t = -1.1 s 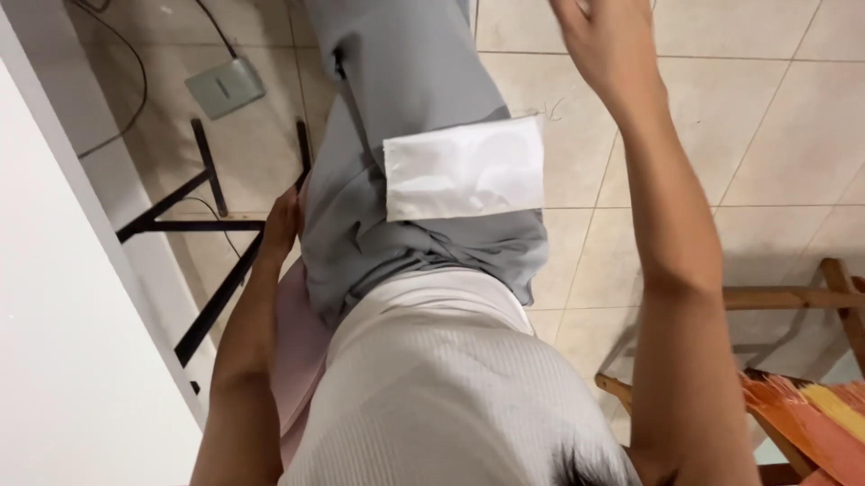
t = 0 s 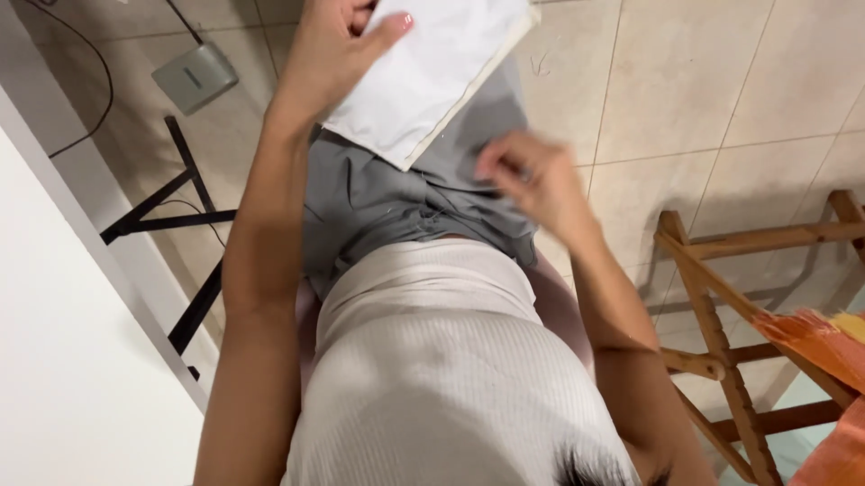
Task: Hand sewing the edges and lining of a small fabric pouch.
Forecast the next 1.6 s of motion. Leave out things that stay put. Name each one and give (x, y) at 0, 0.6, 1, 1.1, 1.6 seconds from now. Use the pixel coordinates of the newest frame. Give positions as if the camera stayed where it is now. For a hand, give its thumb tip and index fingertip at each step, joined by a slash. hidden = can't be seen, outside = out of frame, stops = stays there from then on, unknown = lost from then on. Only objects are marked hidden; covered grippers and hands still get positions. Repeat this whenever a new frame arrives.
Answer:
white fabric pouch: (430, 73) (459, 72) stops
left hand: (407, 17)/(369, 27) (352, 12)/(359, 8) (453, 154)/(473, 120) (474, 162)/(488, 153) (339, 79)/(346, 74)
right hand: (485, 166)/(481, 172) (424, 206)/(400, 190) (465, 139)/(472, 129) (506, 130)/(513, 122) (728, 58)/(717, 51)

